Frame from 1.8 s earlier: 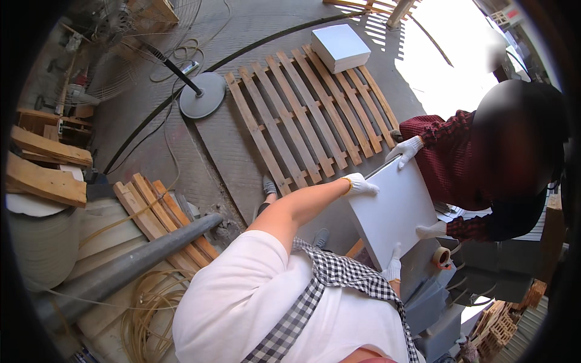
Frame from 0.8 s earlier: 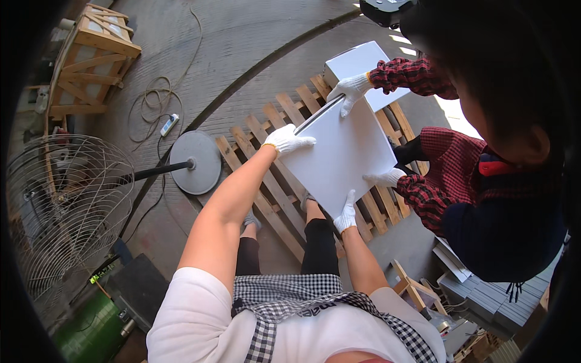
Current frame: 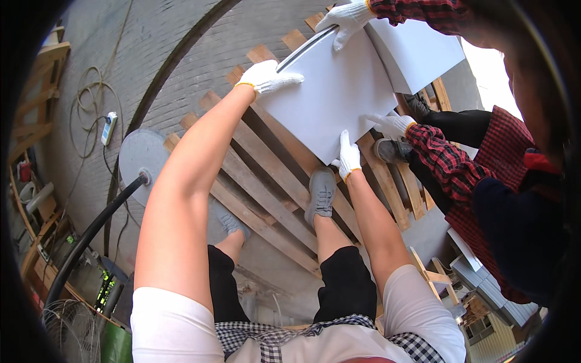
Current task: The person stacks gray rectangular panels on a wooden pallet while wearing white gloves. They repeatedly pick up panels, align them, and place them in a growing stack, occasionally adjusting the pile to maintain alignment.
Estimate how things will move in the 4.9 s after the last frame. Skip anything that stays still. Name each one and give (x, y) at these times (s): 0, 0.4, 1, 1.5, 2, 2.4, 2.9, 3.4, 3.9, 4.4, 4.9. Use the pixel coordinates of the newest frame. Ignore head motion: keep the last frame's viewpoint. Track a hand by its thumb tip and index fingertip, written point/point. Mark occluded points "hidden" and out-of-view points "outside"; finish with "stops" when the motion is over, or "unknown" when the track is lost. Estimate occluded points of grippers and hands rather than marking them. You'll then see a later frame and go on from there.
white cardboard box: (325, 93) (323, 90) (315, 89) (316, 77) stops
left hand: (305, 82)/(279, 79) (278, 71)/(260, 69) (286, 96)/(284, 104) (292, 124)/(278, 131) (329, 221)/(318, 226) (338, 222)/(326, 221) (348, 267)/(334, 263) (325, 298)/(309, 290) (346, 295)/(334, 285) (338, 328)/(323, 316) (357, 336)/(347, 325)
right hand: (344, 131)/(341, 139) (341, 128)/(343, 139) (338, 123)/(334, 133) (333, 131)/(336, 138) (425, 130)/(429, 112) (538, 71)/(529, 84) (405, 302)/(416, 266) outside/(398, 320) outside (352, 345)/(349, 339) (383, 340)/(379, 336)

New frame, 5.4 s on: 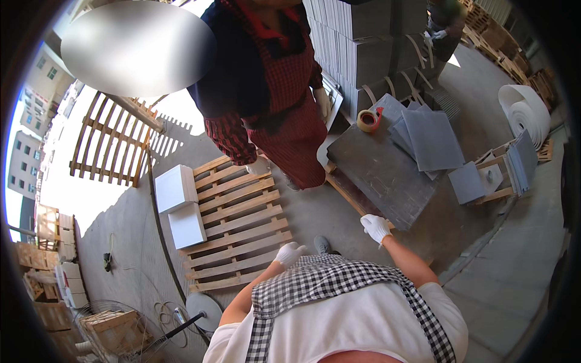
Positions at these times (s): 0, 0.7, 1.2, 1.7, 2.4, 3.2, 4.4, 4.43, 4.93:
gray square panel: (433, 140) (433, 140) (433, 140) (433, 140) (434, 134) (434, 140) (382, 185) (381, 185) (374, 176)
left hand: (305, 247)/(299, 249) (328, 249)/(322, 245) (398, 208)/(389, 211) (412, 174)/(398, 174) (402, 166)/(408, 177) (416, 148)/(404, 157) (359, 213)/(363, 227) (358, 212)/(361, 226) (353, 203)/(354, 215)
right hand: (363, 219)/(363, 222) (393, 240)/(390, 240) (440, 201)/(436, 201) (441, 176)/(447, 166) (405, 150)/(403, 132) (453, 157)/(456, 151) (406, 173)/(410, 174) (404, 173)/(409, 173) (404, 173)/(403, 166)

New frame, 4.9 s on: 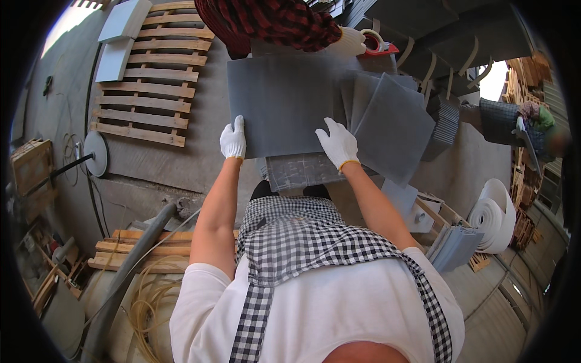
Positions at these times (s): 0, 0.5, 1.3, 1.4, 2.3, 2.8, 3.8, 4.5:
gray square panel: (393, 129) (393, 129) (395, 132) (395, 133) (388, 133) (387, 131) (386, 100) (386, 100)
gray square panel: hidden (506, 186) (506, 186) (506, 186) (506, 186) (506, 186) (424, 128) (390, 161)
left hand: (240, 116)/(238, 130) (243, 167)/(253, 175) (346, 147)/(330, 144) (348, 147)/(331, 144) (334, 144)/(326, 153) (345, 138)/(324, 145) (416, 102)/(407, 109) (380, 142)/(369, 147)
right hand: (320, 132)/(330, 123) (343, 198)/(343, 200) (400, 154)/(413, 144) (400, 151)/(414, 140) (376, 156)/(393, 142) (410, 149)/(414, 149) (438, 178)/(436, 172) (430, 209)/(429, 201)

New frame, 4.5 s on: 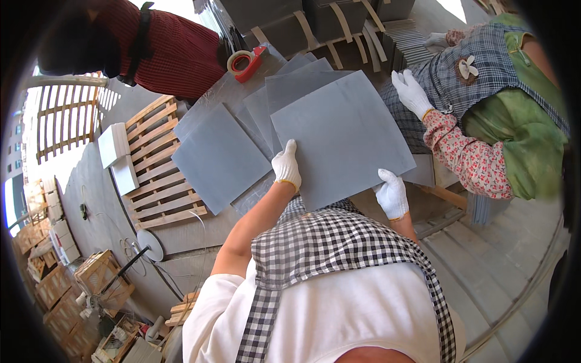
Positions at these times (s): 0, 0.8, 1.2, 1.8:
left hand: (293, 140)/(296, 148) (357, 174)/(348, 143) (308, 124)/(298, 109) (350, 93)/(345, 81)
right hand: (381, 170)/(378, 160) (388, 145)/(387, 138) (386, 144)/(387, 134) (387, 138)/(382, 134)

